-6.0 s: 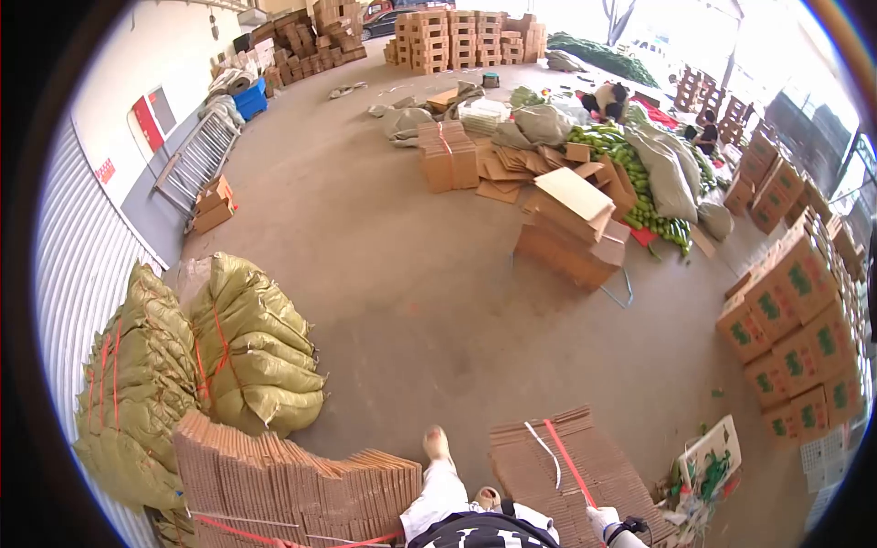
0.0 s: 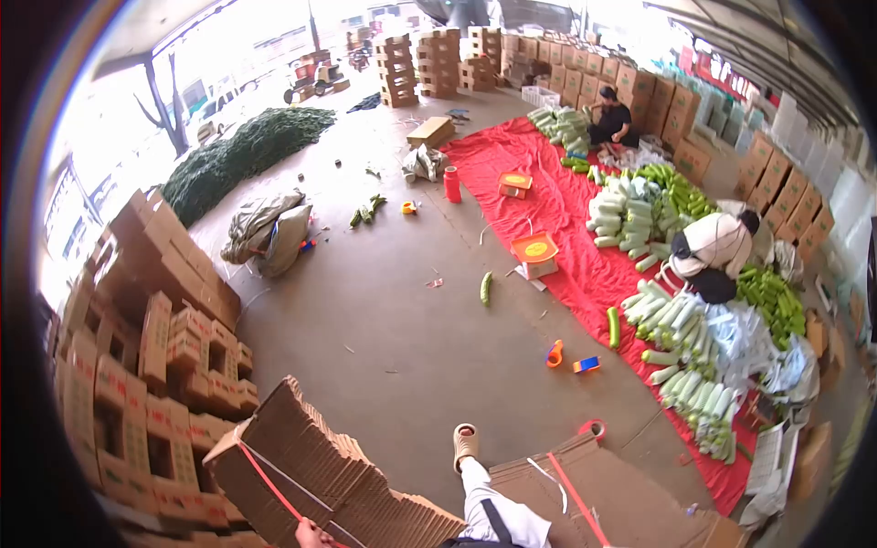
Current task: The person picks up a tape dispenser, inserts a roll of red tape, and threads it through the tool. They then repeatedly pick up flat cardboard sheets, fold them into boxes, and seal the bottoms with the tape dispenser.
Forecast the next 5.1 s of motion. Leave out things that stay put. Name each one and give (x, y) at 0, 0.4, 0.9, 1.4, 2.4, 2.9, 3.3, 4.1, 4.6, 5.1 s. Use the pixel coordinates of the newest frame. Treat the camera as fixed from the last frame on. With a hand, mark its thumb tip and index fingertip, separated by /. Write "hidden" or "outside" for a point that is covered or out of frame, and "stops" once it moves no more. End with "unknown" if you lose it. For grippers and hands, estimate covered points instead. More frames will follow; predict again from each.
strapped bundle of flat cardboard: (329, 486) (286, 365) (287, 288) (277, 223) (305, 163) (323, 120) (343, 116) (376, 100) (409, 107) (423, 102)
strapped bundle of flat cardboard: (596, 500) (572, 418) (517, 298) (473, 237) (424, 178) (422, 144) (423, 136) (420, 115) (433, 110) (436, 110)
left hand: (305, 506)/(307, 512) (246, 377)/(254, 380) (257, 271)/(262, 268) (268, 215)/(268, 213) (291, 152)/(294, 149) (314, 108)/(317, 106) (335, 99)/(338, 98) (374, 82)/(373, 82) (404, 86)/(403, 87) (374, 95)/(374, 97)
right hand: (602, 532)/(594, 543) (543, 386)/(541, 396) (463, 228)/(460, 231) (430, 164)/(428, 168) (392, 121)/(390, 120) (395, 96)/(393, 95) (398, 94)/(396, 94) (412, 78)/(410, 78) (415, 77)/(414, 78) (383, 85)/(383, 86)

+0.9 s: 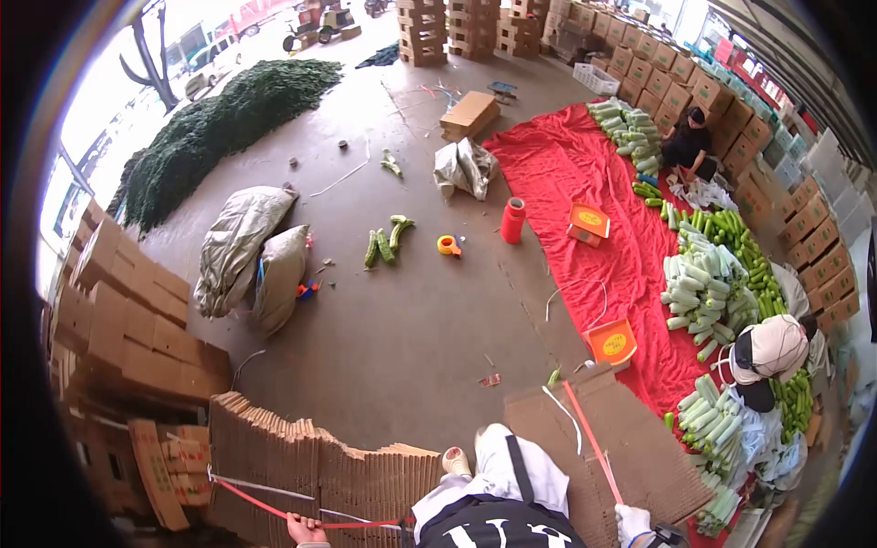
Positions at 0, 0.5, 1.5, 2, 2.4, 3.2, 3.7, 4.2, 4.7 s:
strapped bundle of flat cardboard: (318, 479) (264, 351) (294, 182) (324, 99) (353, 85) (397, 60) (438, 71) (456, 66) (456, 66)
strapped bundle of flat cardboard: (603, 452) (557, 350) (483, 223) (476, 154) (470, 130) (461, 89) (473, 80) stops
left hand: (282, 512)/(291, 515) (249, 372)/(249, 376) (270, 171)/(275, 167) (309, 83)/(314, 80) (343, 64)/(346, 62) (396, 37)/(396, 37) (435, 45)/(435, 46) (395, 54)/(395, 56) (430, 39)/(430, 42)
right hand: (613, 505)/(610, 511) (554, 319)/(553, 333) (446, 137)/(445, 137) (444, 79)/(443, 77) (442, 69)/(439, 69) (454, 41)/(452, 41) (454, 37)/(453, 38) (410, 43)/(410, 45) (437, 47)/(437, 48)

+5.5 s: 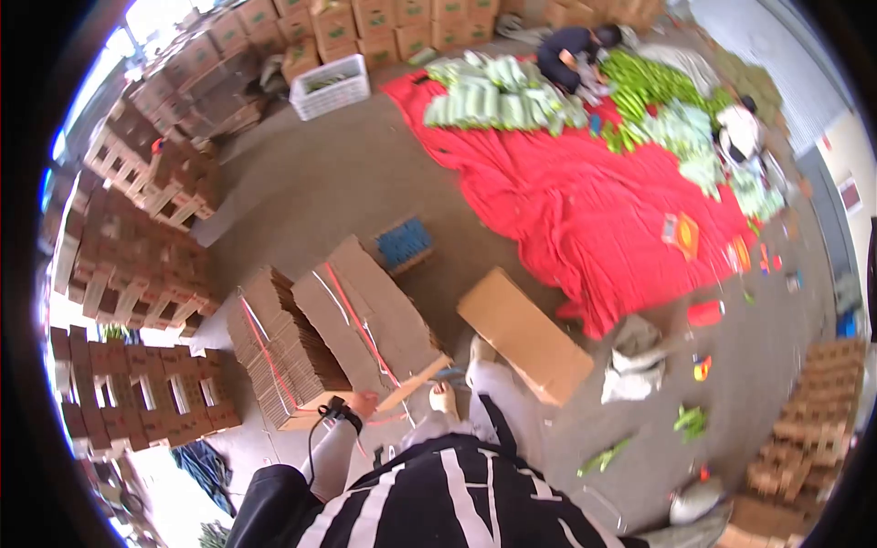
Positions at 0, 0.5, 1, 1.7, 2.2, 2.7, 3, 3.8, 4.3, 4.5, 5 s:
orange and blue tape dispenser: (159, 144) (159, 144) (159, 144) (159, 144) (159, 144) (159, 144) (159, 144) (159, 144) (158, 152) (141, 144) (136, 128)
nearly used-up printed tape roll: hidden hidden hidden hidden hidden hidden hidden (147, 132) (151, 144) (136, 135) (131, 117)
left hand: (374, 396)/(379, 393) (448, 350)/(450, 346) (420, 339)/(418, 344) (377, 136)/(378, 140) (364, 129)/(367, 132) (265, 126)/(266, 132) (235, 129)/(237, 133) (160, 162)/(161, 165) (170, 133)/(172, 135) (152, 132)/(154, 138) (138, 122)/(134, 132)
right hand: (533, 474)/(534, 477) (556, 360)/(559, 364) (531, 231)/(529, 237) (472, 128)/(472, 133) (447, 75)/(449, 76) (299, 88)/(300, 89) (284, 90)/(287, 90) (163, 124)/(164, 125) (159, 146)/(161, 147) (143, 138)/(145, 140) (136, 122)/(135, 132)

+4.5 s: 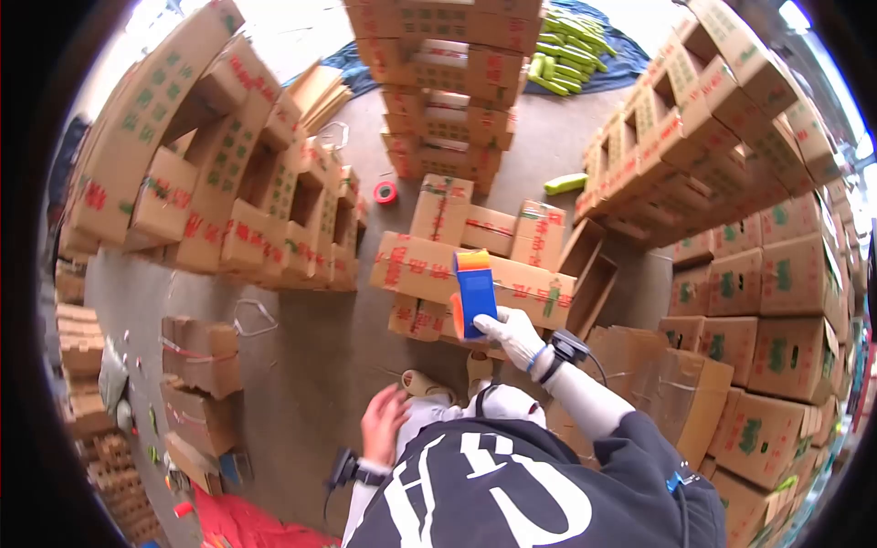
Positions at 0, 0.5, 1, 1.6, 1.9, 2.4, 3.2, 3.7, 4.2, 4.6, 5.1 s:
orange and blue tape dispenser: (473, 295) (426, 363) (428, 374) (453, 382) (457, 380) (518, 322) (569, 393) (494, 344) (466, 264) (473, 264) (496, 265)
nearly used-up printed tape roll: (462, 314) (417, 406) (400, 404) (422, 407) (443, 428) (472, 434) (497, 412) (427, 368) (362, 245) (410, 230) (410, 230)
left hand: (394, 402)/(392, 387) (423, 401)/(390, 350) (409, 406)/(390, 371) (427, 413)/(406, 378) (434, 425)/(427, 395) (476, 436)/(487, 394) (534, 404)/(530, 383) (436, 353)/(427, 339) (371, 222)/(355, 217) (386, 208)/(381, 197) (390, 215)/(385, 214)
right hand: (479, 318)/(471, 320) (452, 384)/(436, 335) (433, 398)/(434, 349) (456, 405)/(461, 355) (459, 398)/(463, 357) (535, 314)/(534, 315) (581, 397)/(579, 392) (507, 343)/(513, 325) (482, 252)/(481, 252) (496, 261)/(491, 259) (508, 273)/(509, 272)

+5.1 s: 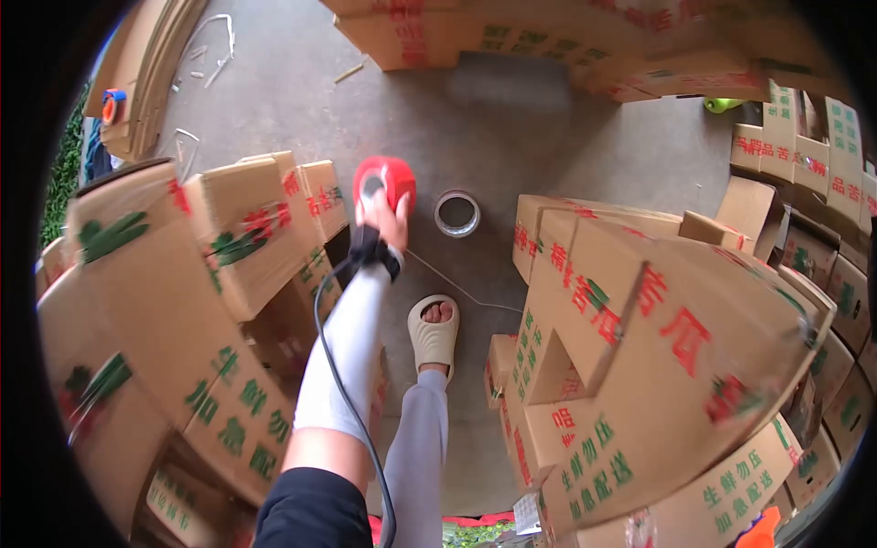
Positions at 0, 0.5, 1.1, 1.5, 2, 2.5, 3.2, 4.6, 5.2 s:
orange and blue tape dispenser: (758, 530) outside hidden outside outside outside outside outside outside
red tape roll: (385, 186) outside hidden outside outside outside outside outside outside
left hand: (402, 194)/(386, 194) outside unknown
right hand: (760, 509)/(760, 492) outside/(767, 529) unknown

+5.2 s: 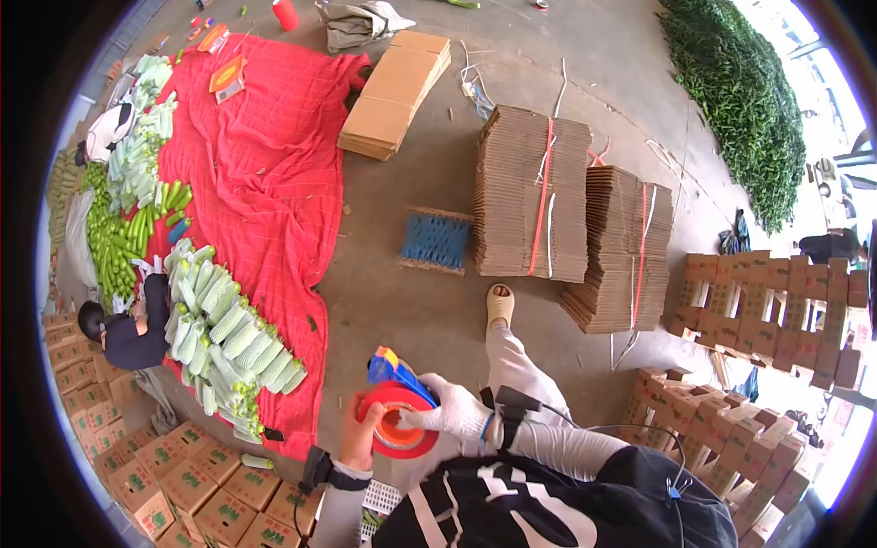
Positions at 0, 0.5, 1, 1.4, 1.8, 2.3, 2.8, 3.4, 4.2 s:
orange and blue tape dispenser: (397, 390) (381, 323) (408, 302) (424, 262) (445, 278) (540, 332) (605, 295) (570, 241) (555, 228)
red tape roll: (397, 419) (386, 331) (406, 315) (415, 275) (441, 292) (532, 339) (611, 287) (578, 232) (565, 218)
small wooden stool with blue woven seat: (436, 241) (436, 241) (448, 328) (445, 362) hidden hidden hidden hidden hidden
left hand: (377, 402)/(376, 393) (368, 326)/(375, 327) (390, 306)/(393, 304) (419, 277)/(408, 264) (441, 289)/(431, 277) (536, 311)/(540, 315) (544, 265)/(537, 251) (541, 251)/(534, 249) (537, 247)/(537, 249)
right hand: (404, 419)/(416, 386) (428, 271)/(426, 253) (448, 348)/(444, 338) (440, 353)/(439, 351) (456, 293)/(462, 283) (543, 338)/(538, 334) (620, 308)/(617, 288) (569, 240)/(570, 232) (539, 241)/(548, 228)

